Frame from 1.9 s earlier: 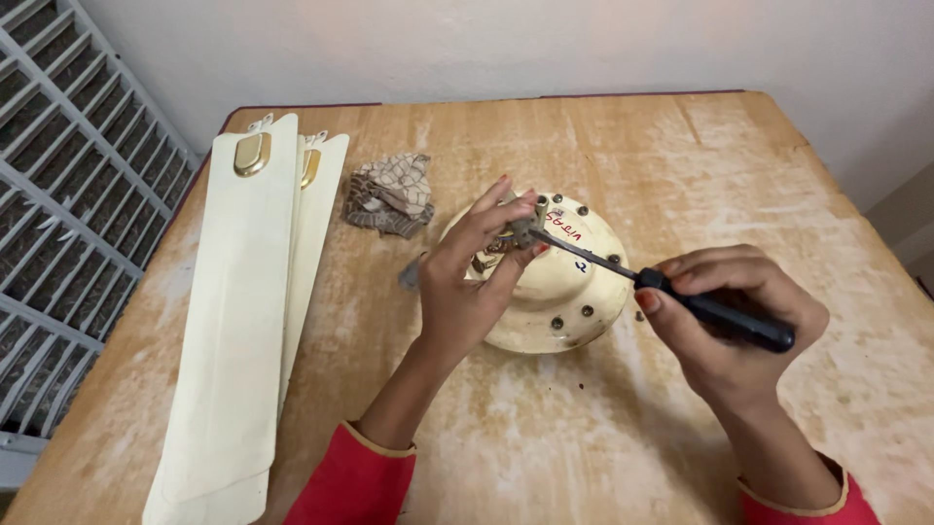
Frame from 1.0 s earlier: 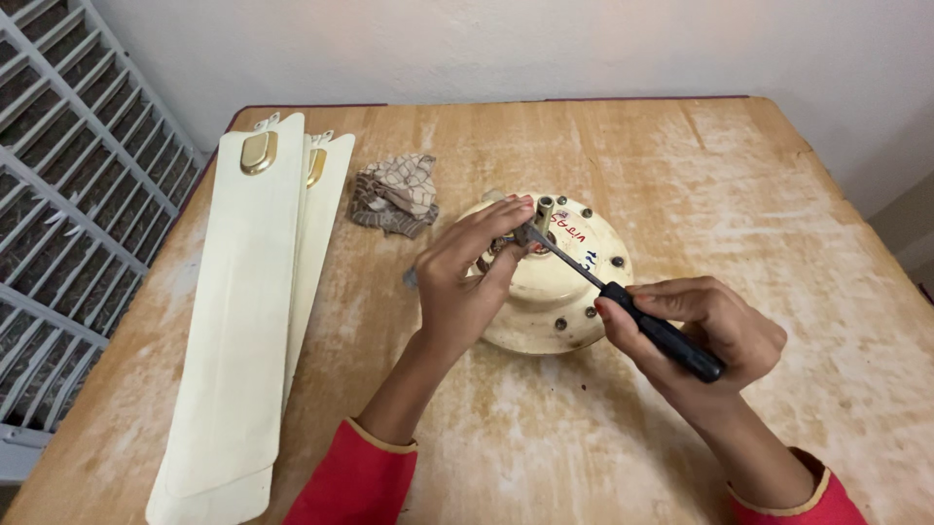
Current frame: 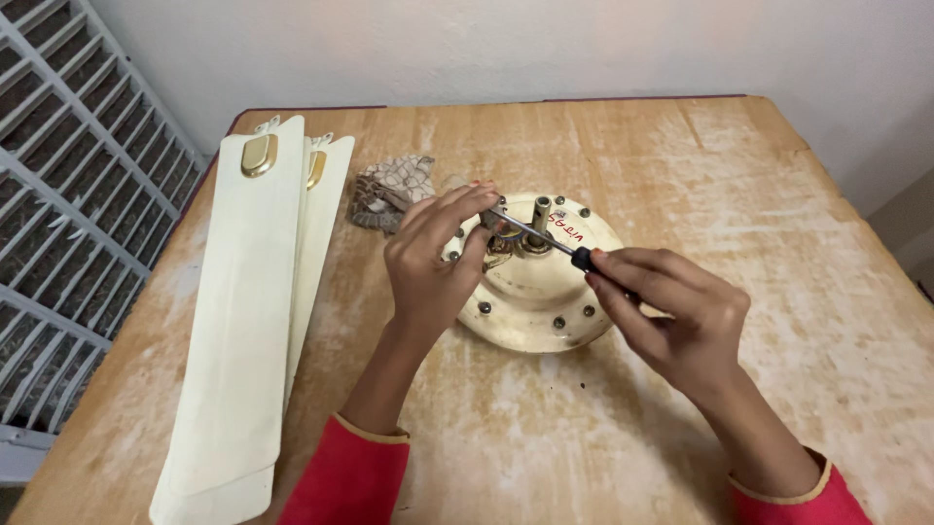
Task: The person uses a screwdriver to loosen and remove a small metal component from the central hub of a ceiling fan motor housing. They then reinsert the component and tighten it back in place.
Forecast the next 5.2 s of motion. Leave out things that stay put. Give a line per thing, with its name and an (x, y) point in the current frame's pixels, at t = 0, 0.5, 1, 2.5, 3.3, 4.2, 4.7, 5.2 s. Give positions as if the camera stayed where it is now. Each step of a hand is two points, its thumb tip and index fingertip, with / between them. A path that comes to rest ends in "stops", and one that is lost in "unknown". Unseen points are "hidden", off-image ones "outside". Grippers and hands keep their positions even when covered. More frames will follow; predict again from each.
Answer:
black-handled screwdriver: (582, 258) (577, 274) (573, 274) (579, 274) (582, 278) (568, 286) (599, 262) (584, 266)
left hand: (480, 226)/(489, 197) (479, 232)/(495, 200) (479, 233)/(497, 202) (484, 231)/(497, 199) (501, 234)/(502, 207) (495, 233)/(498, 208) stops
right hand: (598, 274)/(598, 251) (586, 285)/(593, 267) (585, 281)/(585, 271) (579, 286)/(597, 269) (585, 288)/(602, 274) (576, 295)/(578, 293) (603, 273)/(611, 257) (590, 277)/(604, 260)

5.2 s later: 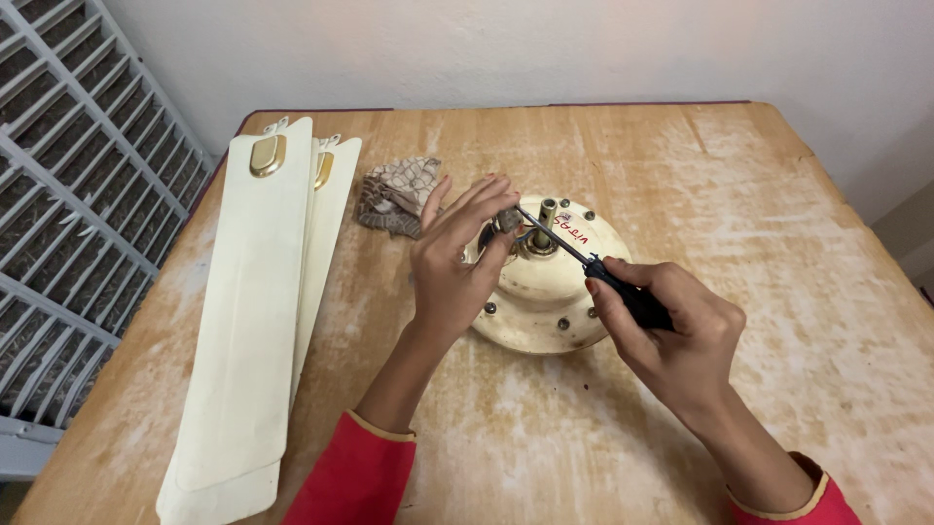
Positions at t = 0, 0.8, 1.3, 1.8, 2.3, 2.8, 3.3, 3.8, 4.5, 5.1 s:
black-handled screwdriver: (594, 268) (588, 289) (589, 285) stops
small grey connector block with ring bracket: (508, 220) (512, 229) (511, 230) (512, 233) (513, 234) (517, 232) (517, 231) (516, 242) (516, 241) (521, 232)
left hand: (507, 230)/(512, 199) (491, 235)/(523, 207) (491, 238)/(517, 205) (489, 237)/(519, 208) (492, 239)/(520, 209) (498, 241)/(524, 211) (497, 243)/(522, 210) (491, 242)/(530, 222) (488, 242)/(525, 222) (497, 242)/(527, 209)
right hand: (600, 280)/(614, 263) (585, 299)/(600, 286) (587, 295)/(601, 276) (584, 297)/(600, 280) (585, 295)/(597, 271) (584, 298)/(604, 293) (602, 296)/(603, 302) (601, 297)/(596, 295) (588, 300)/(598, 289) (589, 293)/(600, 278)

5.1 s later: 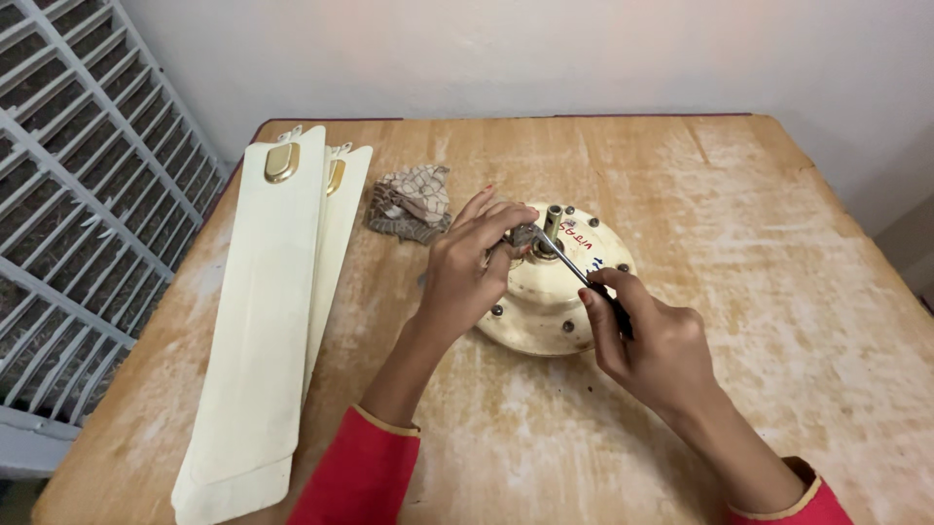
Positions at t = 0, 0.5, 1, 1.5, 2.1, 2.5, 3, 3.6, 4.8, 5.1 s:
black-handled screwdriver: (593, 284) (592, 282) (678, 273) (661, 291) hidden hidden hidden (670, 302) stops
small grey connector block with ring bracket: (522, 235) (521, 228) (518, 227) (527, 233) (553, 252) (577, 258) (582, 260) (589, 259) (577, 239) (490, 211)
left hand: (499, 245)/(529, 213) (535, 246)/(531, 210) (507, 221)/(501, 196) (514, 232)/(509, 203) (532, 246)/(523, 228) (542, 247)/(539, 245) (550, 249)/(551, 238) (560, 267)/(562, 240) (558, 254)/(553, 218) (470, 202)/(489, 193)
right hand: (589, 294)/(599, 279) (606, 281)/(607, 269) (672, 277)/(691, 278) (660, 301)/(677, 305) (605, 275)/(609, 249) (620, 271)/(609, 249) (623, 271)/(612, 252) (606, 280)/(623, 244) (609, 271)/(617, 251) (638, 253)/(637, 244)

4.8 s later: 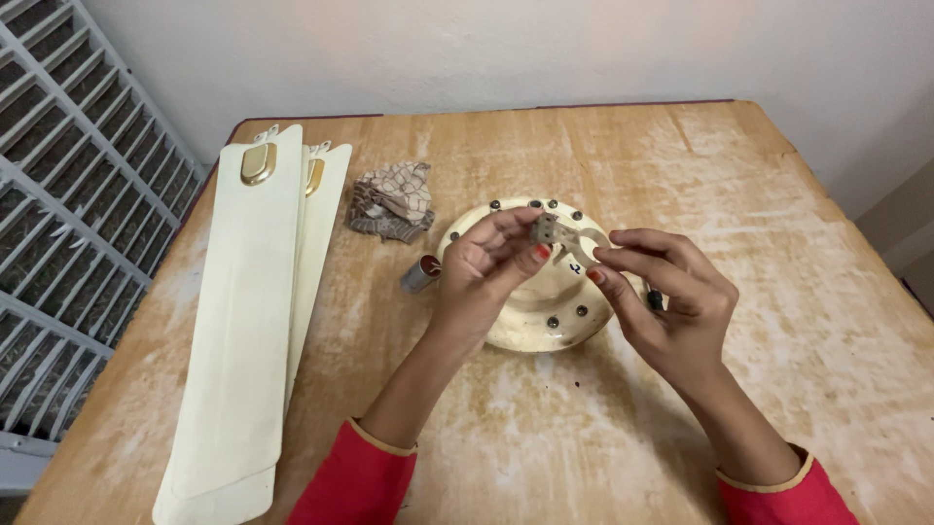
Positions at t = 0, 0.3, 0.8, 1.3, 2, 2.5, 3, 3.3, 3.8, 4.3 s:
small grey connector block with ring bracket: (565, 236) (476, 209) (472, 223) (465, 244) (483, 234) (472, 234) (484, 247) (490, 245) (497, 243) hidden
left hand: (546, 252)/(541, 215) (455, 200)/(474, 191) (442, 202)/(464, 194) (489, 231)/(479, 217) (517, 220)/(508, 219) (514, 220)/(511, 214) (513, 233)/(516, 223) (515, 228)/(514, 216) (522, 227)/(521, 217) (514, 230)/(518, 222)
right hand: (598, 269)/(606, 248) (627, 249)/(626, 241) (626, 277)/(624, 272) (581, 279)/(581, 268) (578, 266)/(577, 246) (553, 226)/(557, 187) (547, 232)/(542, 192) (549, 233)/(542, 193) (552, 225)/(542, 199) (546, 227)/(538, 216)

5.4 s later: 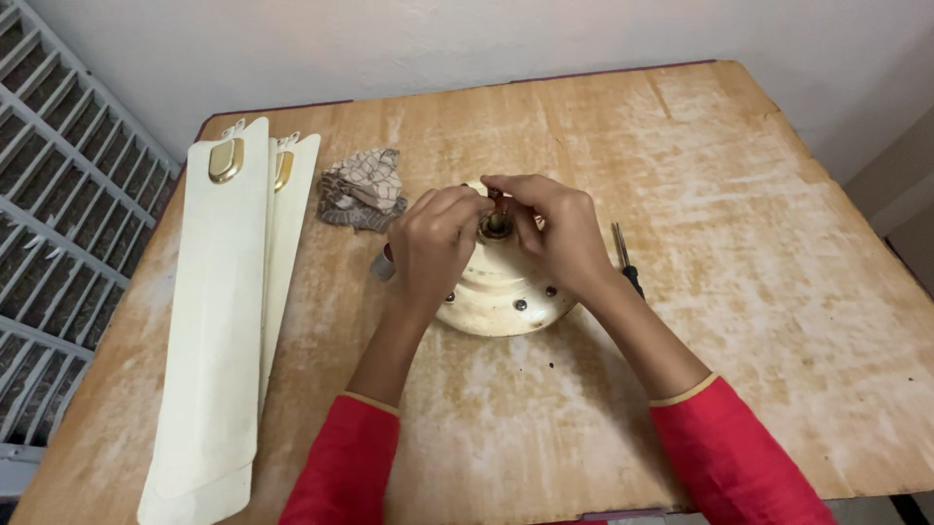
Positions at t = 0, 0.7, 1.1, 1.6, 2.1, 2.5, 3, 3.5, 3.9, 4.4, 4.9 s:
grey cylindrical capacitor with red end: (384, 264) (384, 264) (384, 264) (384, 264) (384, 264) (384, 264) (384, 264) (384, 264) (384, 264) (380, 251) (426, 193)
right hand: (515, 217)/(493, 178) (496, 204)/(489, 177) (493, 213)/(484, 187) (497, 208)/(489, 187) (515, 210)/(491, 187) (527, 210)/(498, 177) (525, 206)/(502, 188) (521, 213)/(498, 181) (509, 220)/(496, 179) (501, 221)/(501, 194) (501, 221)/(499, 195)

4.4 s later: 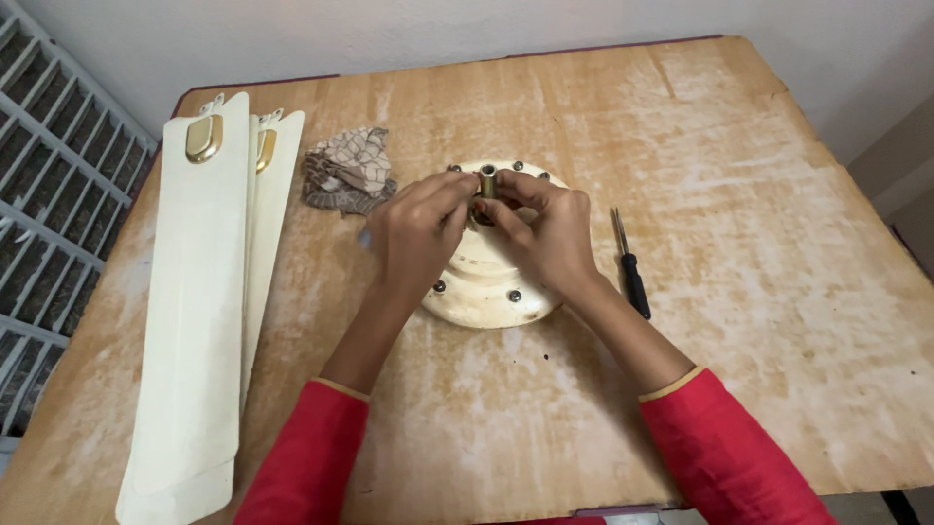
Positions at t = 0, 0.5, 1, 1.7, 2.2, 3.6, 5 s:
small grey connector block with ring bracket: hidden hidden (434, 215) (510, 228) (501, 216) (526, 231) (516, 214)
grey cylindrical capacitor with red end: (366, 236) (413, 175) stops
left hand: (463, 197)/(472, 180) (465, 192)/(472, 178) (463, 196)/(464, 183) (477, 211)/(500, 189) (496, 227)/(505, 197) (510, 272)/(526, 238) (491, 241)/(500, 217)
right hand: (492, 206)/(492, 178) (492, 206)/(490, 179) (517, 183)/(520, 152) (542, 244)/(536, 224) (618, 214)/(617, 218) (557, 251)/(543, 256) (558, 236)/(551, 227)

